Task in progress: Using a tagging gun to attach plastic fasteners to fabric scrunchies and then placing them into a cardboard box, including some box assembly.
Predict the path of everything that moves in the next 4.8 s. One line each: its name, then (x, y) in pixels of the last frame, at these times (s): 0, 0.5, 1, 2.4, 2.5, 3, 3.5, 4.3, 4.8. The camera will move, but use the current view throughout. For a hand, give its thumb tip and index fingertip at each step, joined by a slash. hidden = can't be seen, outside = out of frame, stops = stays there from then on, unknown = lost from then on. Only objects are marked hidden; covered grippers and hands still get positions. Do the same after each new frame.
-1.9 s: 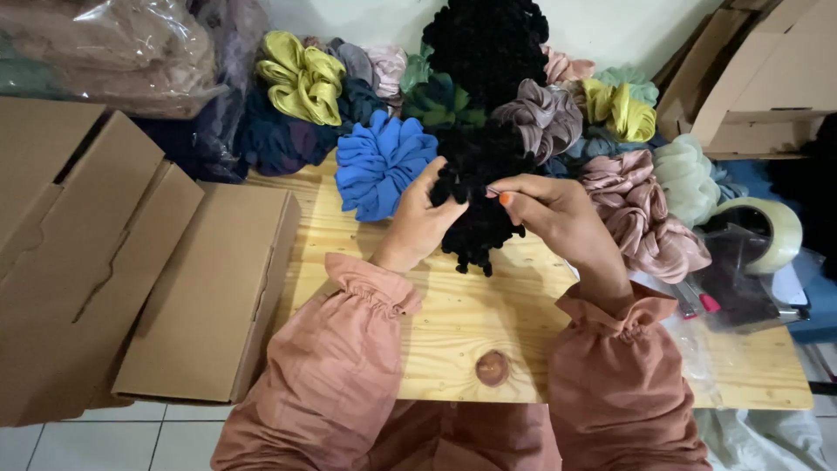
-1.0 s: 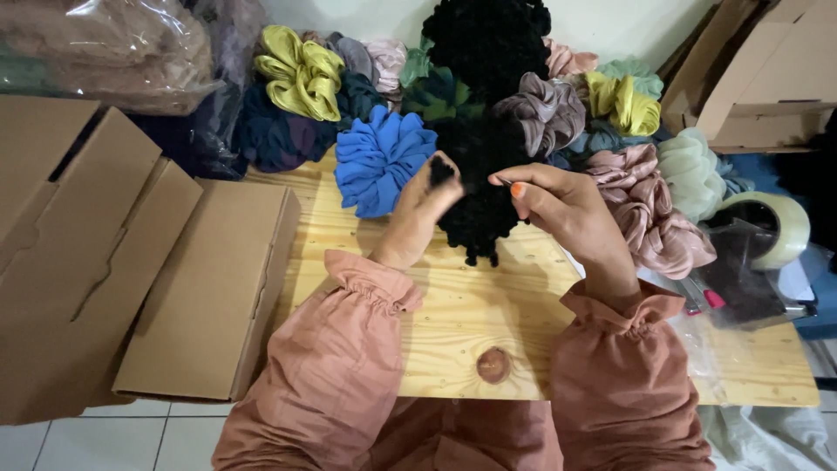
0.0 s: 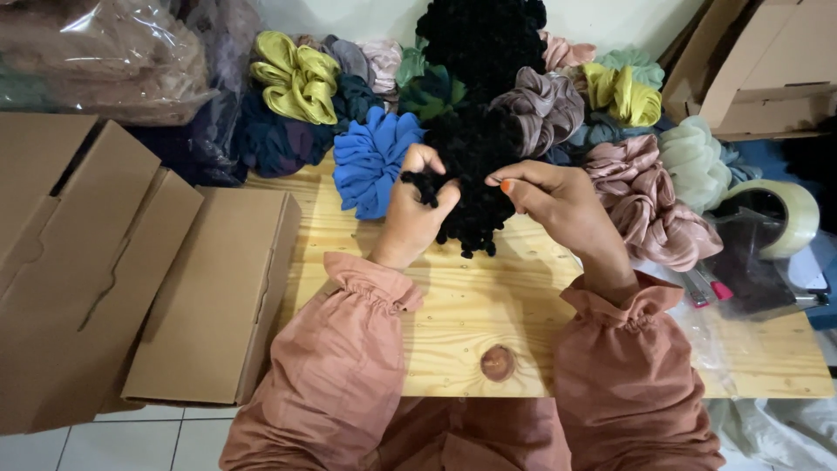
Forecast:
black ruffled scrunchie: (468, 187) (468, 187) (467, 190) (478, 200) (479, 201) (477, 196) (471, 189) (479, 195) (479, 199)
left hand: (454, 178)/(438, 169) (453, 183)/(460, 156) (464, 173)/(450, 172) (464, 193)/(477, 190) (466, 195)/(477, 191) (474, 178)/(462, 185) (456, 164)/(440, 170) (474, 192)/(462, 170) (480, 188)/(452, 183)

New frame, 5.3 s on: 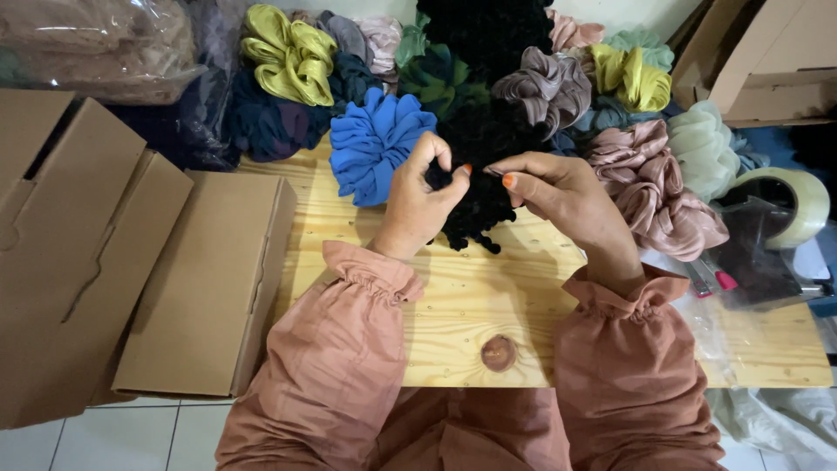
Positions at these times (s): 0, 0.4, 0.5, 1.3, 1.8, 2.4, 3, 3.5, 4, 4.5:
left hand: (466, 163)/(446, 159) (460, 161)/(443, 157) (455, 162)/(441, 157) (475, 176)/(461, 162) (473, 175)/(459, 161) (479, 165)/(453, 154) (480, 169)/(453, 158) stops

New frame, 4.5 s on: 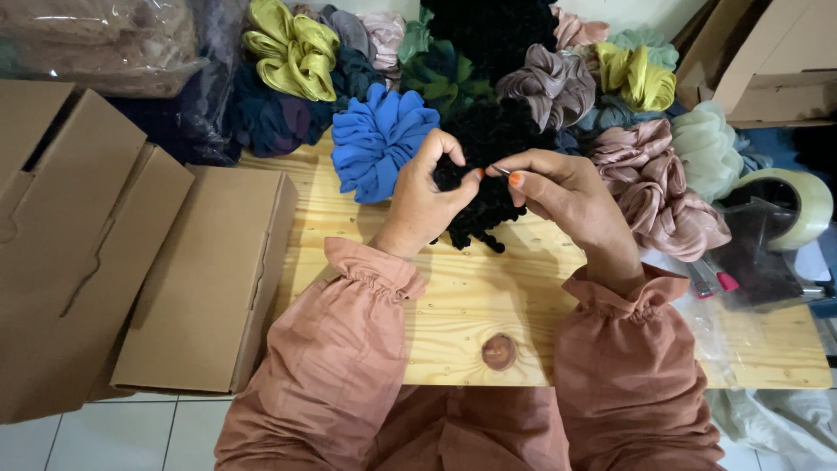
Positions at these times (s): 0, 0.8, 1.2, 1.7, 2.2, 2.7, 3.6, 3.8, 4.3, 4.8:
left hand: (480, 170)/(459, 156) (482, 179)/(464, 164) (477, 173)/(459, 159) (475, 169)/(460, 156) (477, 171)/(459, 157) (471, 172)/(457, 158) (475, 167)/(454, 125) (473, 177)/(471, 119) (471, 164)/(464, 129) (467, 174)/(464, 126)

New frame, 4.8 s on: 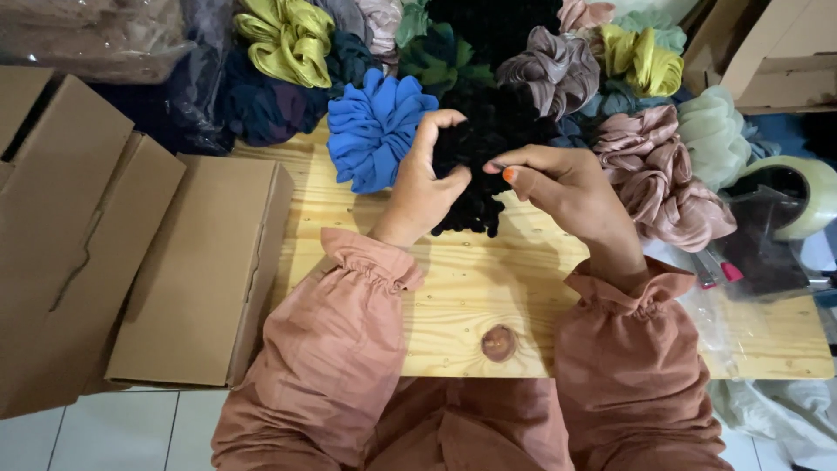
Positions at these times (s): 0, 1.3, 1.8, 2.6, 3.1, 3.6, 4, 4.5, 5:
black ruffled scrunchie: (477, 165) (479, 177) (479, 182) (482, 183) (483, 184) stops
small metal thread snips: (500, 167) (502, 167) (508, 159) (515, 151) (512, 153) (509, 155) (505, 157) stops
left hand: (466, 163)/(463, 113) (483, 162)/(469, 146) (488, 169)/(477, 150) (479, 174)/(477, 161) stops
right hand: (511, 170)/(493, 164) (515, 170)/(495, 159) (520, 164)/(500, 155) (530, 155)/(507, 149) (525, 156)/(506, 148) (522, 158)/(503, 150) (516, 160)/(499, 151) stops

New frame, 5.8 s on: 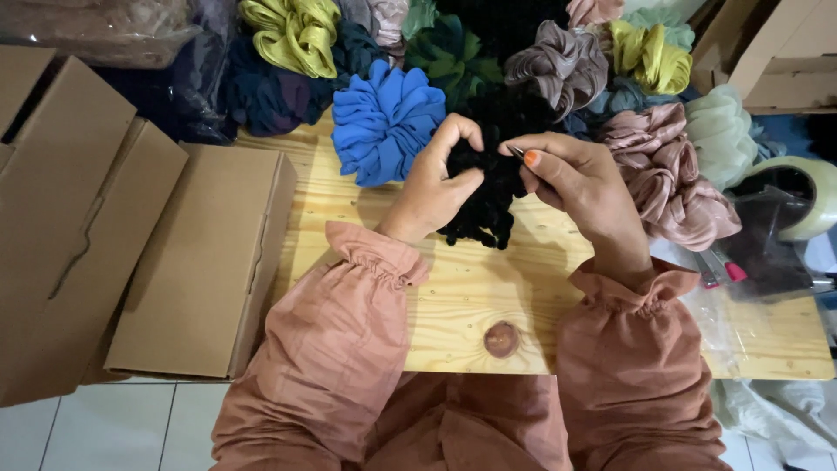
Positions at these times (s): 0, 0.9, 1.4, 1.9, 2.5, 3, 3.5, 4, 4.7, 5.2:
small metal thread snips: (518, 152) (511, 159) (509, 159) (522, 152) (521, 157) (516, 159) (521, 167) (527, 159) (506, 170) (505, 182)
left hand: (479, 167)/(478, 143) (481, 139)/(468, 150) (482, 161)/(469, 154) (479, 158)/(489, 125) (488, 160)/(481, 155) (494, 155)/(473, 159) (473, 147)/(468, 136) (488, 152)/(474, 125) (482, 146)/(464, 117) (475, 139)/(459, 116)
right hand: (534, 156)/(511, 145) (521, 163)/(499, 147) (520, 164)/(499, 149) (536, 156)/(512, 147) (532, 161)/(508, 145) (531, 164)/(507, 157) (532, 173)/(507, 165) (538, 167)/(514, 158) (522, 177)/(503, 169) (518, 185)/(496, 176)

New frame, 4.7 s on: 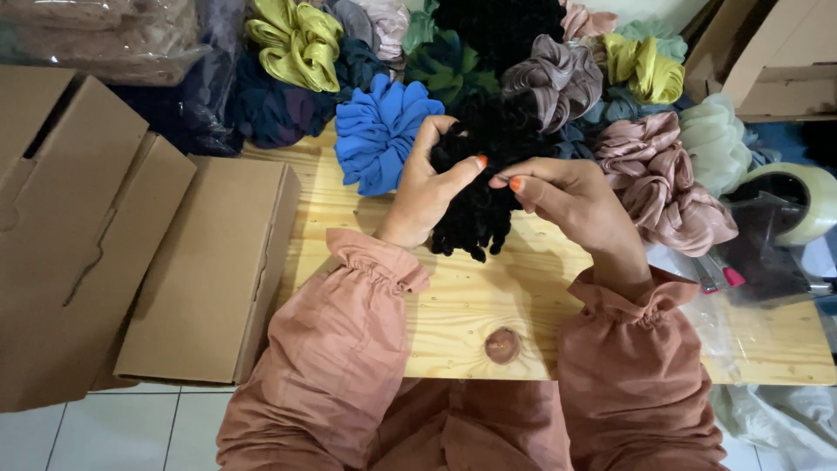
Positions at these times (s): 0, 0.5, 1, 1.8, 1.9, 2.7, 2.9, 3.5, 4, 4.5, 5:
black ruffled scrunchie: (480, 178) (480, 175) (497, 216) (534, 257) (534, 243) (497, 164) (493, 165) (503, 169) (493, 178) stops
small metal thread snips: (505, 179) (504, 190) (598, 220) (586, 302) (593, 271) (535, 142) (524, 142) (543, 144) (527, 150) stops
left hand: (481, 156)/(463, 129) (474, 149)/(458, 127) (410, 152)/(448, 125) (509, 290)/(512, 280) (521, 241)/(507, 254) (491, 158)/(481, 141) (483, 160)/(473, 121) (487, 165)/(482, 134) (490, 167)/(498, 143) (479, 162)/(472, 150) (477, 165)/(487, 149)
right hand: (520, 185)/(502, 178) (517, 193)/(495, 185) (611, 224)/(582, 213) (603, 309)/(563, 279) (613, 278)/(565, 255) (554, 146)/(527, 138) (542, 143)/(517, 137) (555, 150)/(535, 136) (545, 154)/(519, 145) stops

